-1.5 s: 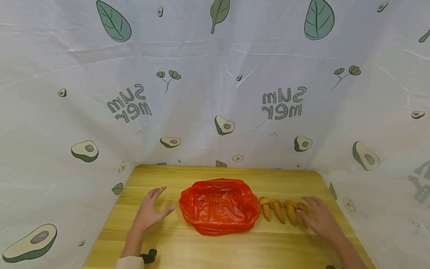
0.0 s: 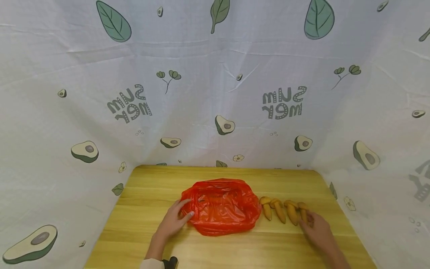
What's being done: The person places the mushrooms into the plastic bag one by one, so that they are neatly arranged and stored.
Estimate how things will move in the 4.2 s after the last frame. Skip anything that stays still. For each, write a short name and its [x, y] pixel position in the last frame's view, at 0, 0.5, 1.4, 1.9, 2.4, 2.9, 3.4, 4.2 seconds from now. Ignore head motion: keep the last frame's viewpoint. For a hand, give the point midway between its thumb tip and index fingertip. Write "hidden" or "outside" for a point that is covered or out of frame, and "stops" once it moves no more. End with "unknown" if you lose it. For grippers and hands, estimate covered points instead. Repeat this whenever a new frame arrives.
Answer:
yellow mushroom: [304, 212] [304, 211] [305, 211] [297, 203] [284, 198] [271, 194] [262, 191] [240, 192]
right hand: [313, 217] [313, 215] [315, 217] [306, 210] [293, 205] [280, 200] [269, 197] [247, 199]

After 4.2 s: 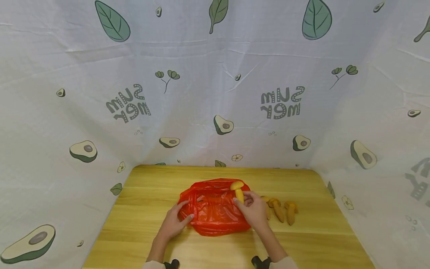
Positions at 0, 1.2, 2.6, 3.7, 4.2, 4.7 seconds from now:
yellow mushroom: [239, 191] [209, 197] [201, 204] stops
right hand: [245, 199] [217, 204] [208, 212] [224, 204] [241, 201] [263, 199]

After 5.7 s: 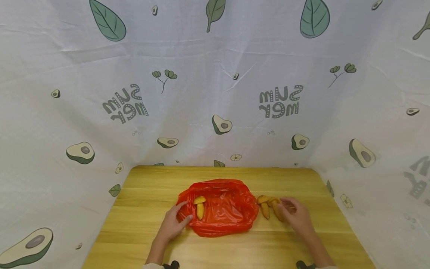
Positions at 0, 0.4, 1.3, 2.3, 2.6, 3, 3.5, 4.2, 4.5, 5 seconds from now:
yellow mushroom: [290, 211] [290, 211] [290, 211] [289, 209] [289, 209] [287, 209] [278, 199] [261, 194] [253, 194] [238, 192]
right hand: [289, 204] [296, 207] [303, 214] [299, 216] [298, 215] [297, 212] [287, 204] [269, 200] [261, 199] [247, 198]

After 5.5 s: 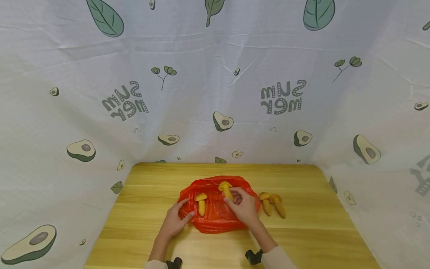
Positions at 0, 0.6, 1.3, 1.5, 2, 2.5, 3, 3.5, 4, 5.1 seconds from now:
yellow mushroom: [227, 191] [218, 197] [214, 200] stops
right hand: [234, 197] [226, 201] [222, 206] [222, 206] [221, 207] [225, 205] [236, 201] [253, 198] [268, 198] [284, 203]

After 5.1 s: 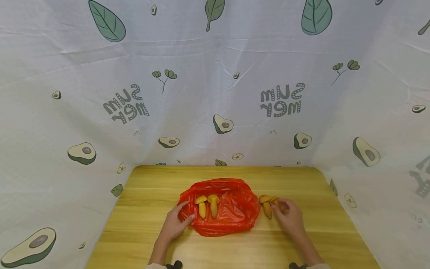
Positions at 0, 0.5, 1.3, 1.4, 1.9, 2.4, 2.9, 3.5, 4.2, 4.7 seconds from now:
yellow mushroom: [276, 205] [276, 205] [278, 206] [278, 206] [278, 207] [279, 207] [280, 205] [278, 200] [275, 195] [267, 191]
right hand: [284, 206] [286, 206] [287, 209] [287, 209] [287, 210] [287, 210] [288, 208] [287, 203] [283, 198] [275, 194]

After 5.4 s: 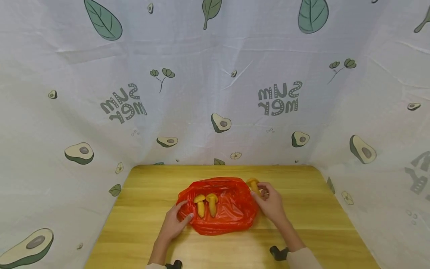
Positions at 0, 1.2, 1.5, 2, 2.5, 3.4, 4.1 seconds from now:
yellow mushroom: [255, 188] [230, 192] [228, 194] [225, 198] [225, 200] stops
right hand: [262, 191] [237, 196] [235, 198] [233, 201] [231, 204] [234, 204] [252, 194]

